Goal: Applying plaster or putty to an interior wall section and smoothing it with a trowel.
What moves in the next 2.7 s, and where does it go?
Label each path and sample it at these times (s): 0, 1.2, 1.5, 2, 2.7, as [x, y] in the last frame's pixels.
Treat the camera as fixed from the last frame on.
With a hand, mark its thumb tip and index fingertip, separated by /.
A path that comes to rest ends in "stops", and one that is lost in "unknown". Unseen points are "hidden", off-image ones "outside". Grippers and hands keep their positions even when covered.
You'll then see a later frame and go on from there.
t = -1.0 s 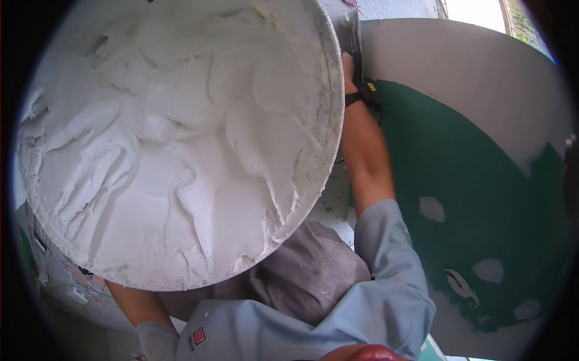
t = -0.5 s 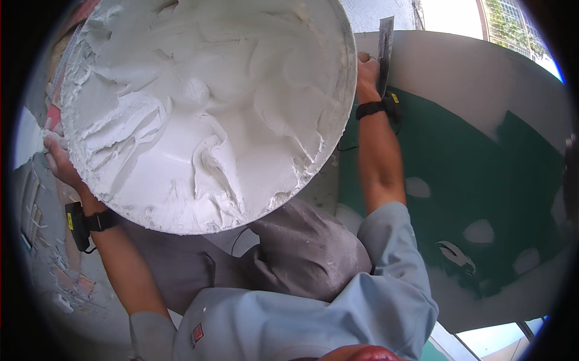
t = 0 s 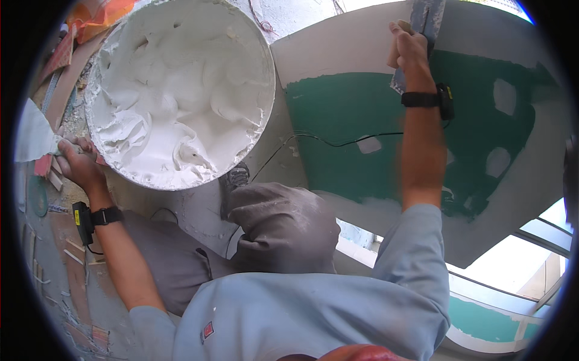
wide putty knife: [36, 134] [127, 19] [353, 72] hidden hidden
rectangular plastering trowel: [421, 38] [415, 31] [480, 37] [425, 100] [486, 101]
left hand: [61, 141]/[63, 130] [86, 103]/[109, 89] [315, 107]/[283, 109] unknown
right hand: [390, 23]/[394, 28] [462, 33]/[441, 15] [509, 31]/[498, 9] [445, 76]/[435, 77] [490, 96]/[490, 73]

